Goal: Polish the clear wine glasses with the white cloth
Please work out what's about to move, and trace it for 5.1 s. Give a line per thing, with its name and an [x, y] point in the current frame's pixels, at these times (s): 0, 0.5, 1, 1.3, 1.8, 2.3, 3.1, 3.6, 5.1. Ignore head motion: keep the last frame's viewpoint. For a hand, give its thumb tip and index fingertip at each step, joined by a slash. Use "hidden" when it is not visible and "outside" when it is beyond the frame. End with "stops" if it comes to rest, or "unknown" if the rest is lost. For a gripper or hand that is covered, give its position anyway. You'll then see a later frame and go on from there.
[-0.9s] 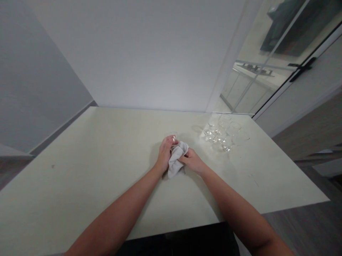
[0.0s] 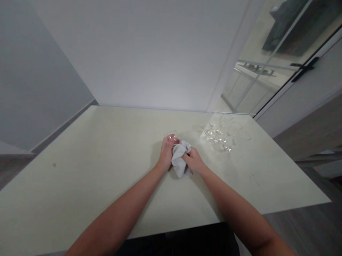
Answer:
clear wine glass: [173, 140] [180, 146] [180, 148] [185, 156] [188, 161] [191, 155] [187, 144] [186, 147] [177, 151]
white cloth: [180, 156] [194, 153] [196, 150] [194, 151] [194, 150] [200, 147] [193, 148] [194, 148] [187, 153]
left hand: [173, 138]/[175, 137] [176, 138]/[182, 142] [172, 138]/[180, 141] [187, 149]/[184, 146] [189, 152]/[189, 141] [196, 164]/[192, 140] [196, 171]/[187, 136] [196, 169]/[187, 138] [183, 151]/[186, 139]
right hand: [178, 153]/[175, 152] [195, 148]/[192, 150] [200, 142]/[196, 144] [193, 142]/[187, 146] [190, 144]/[192, 142] [205, 139]/[196, 142] [183, 156]/[187, 141] [186, 151]/[186, 145] [181, 157]/[180, 153]

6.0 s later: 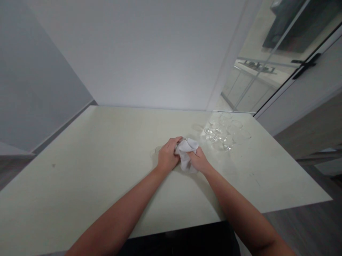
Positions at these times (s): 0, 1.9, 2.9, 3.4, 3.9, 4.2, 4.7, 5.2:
clear wine glass: [177, 148] [178, 148] [179, 147] [181, 149] [181, 145] [172, 138] [230, 128] [227, 138]
white cloth: [186, 151] hidden [189, 148] [193, 152] [197, 145] [190, 142] [188, 142] [185, 143]
left hand: [178, 152]/[183, 139] [187, 152]/[184, 140] [186, 152]/[185, 141] [188, 153]/[186, 141] [189, 149]/[182, 137] [184, 141]/[175, 132] [241, 137]/[229, 120] [233, 147]/[228, 133]

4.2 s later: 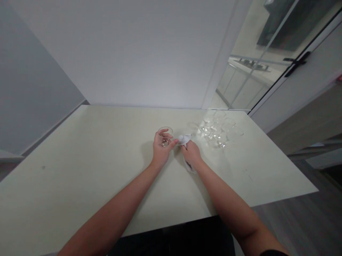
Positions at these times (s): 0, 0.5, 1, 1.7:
clear wine glass: [166, 137] [222, 126] [221, 136] [221, 136]
left hand: [177, 140]/[169, 131] [233, 135]/[221, 118] [226, 145]/[222, 131] [225, 143]/[219, 129]

